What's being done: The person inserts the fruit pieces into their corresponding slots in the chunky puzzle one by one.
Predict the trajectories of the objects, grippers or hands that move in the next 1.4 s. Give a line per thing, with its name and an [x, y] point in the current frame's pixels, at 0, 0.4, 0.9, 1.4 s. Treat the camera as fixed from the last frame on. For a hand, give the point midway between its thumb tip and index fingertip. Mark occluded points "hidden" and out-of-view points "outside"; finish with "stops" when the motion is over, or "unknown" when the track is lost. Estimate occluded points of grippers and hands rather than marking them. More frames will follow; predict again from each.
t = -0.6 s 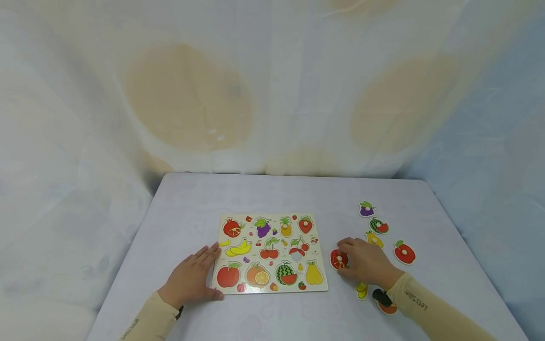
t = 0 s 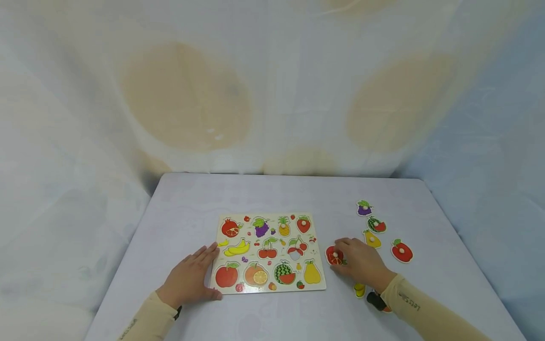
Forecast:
red pomegranate puzzle piece: [335, 256] [336, 254] [333, 247] [313, 236]
right hand: [333, 258] [333, 258] [331, 252] [313, 241]

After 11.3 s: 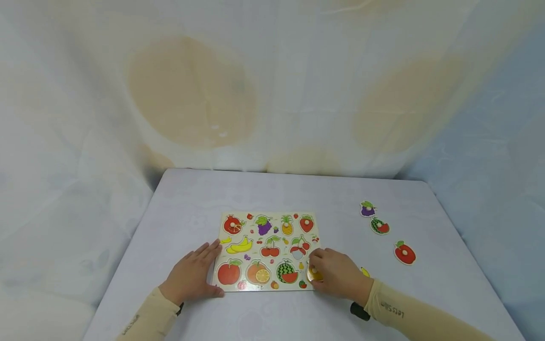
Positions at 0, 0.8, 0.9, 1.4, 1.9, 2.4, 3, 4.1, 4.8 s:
yellow banana puzzle piece: [364, 272] [364, 272] [364, 272] [364, 272] [364, 272] [367, 284] [365, 282] [355, 274] [346, 265]
right hand: [312, 276] [311, 278] [312, 278] [328, 268] [354, 269] [361, 284] [360, 282] [356, 274] [348, 265]

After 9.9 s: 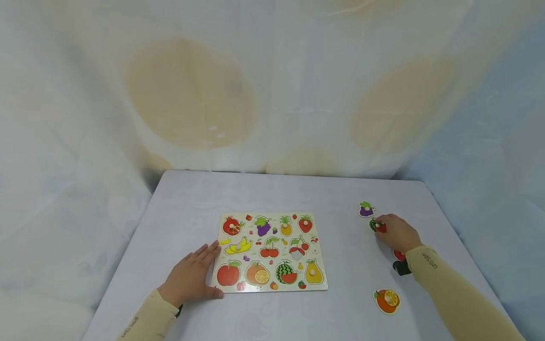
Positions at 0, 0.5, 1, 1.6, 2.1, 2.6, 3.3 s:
watermelon puzzle piece: [378, 225] [378, 226] [378, 227] [379, 228] [379, 228] [374, 229] [332, 240]
right hand: [376, 228] [376, 229] [376, 230] [378, 230] [378, 232] [372, 232] [329, 244]

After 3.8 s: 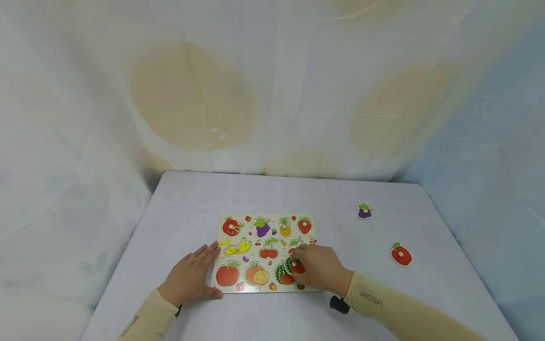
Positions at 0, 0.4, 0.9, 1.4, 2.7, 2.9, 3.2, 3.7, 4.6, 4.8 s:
watermelon puzzle piece: [295, 266] [286, 272] stops
right hand: [293, 269] [287, 276] [282, 278] [283, 277] [283, 276] [283, 275] [290, 265] [317, 246] [356, 224] [361, 220]

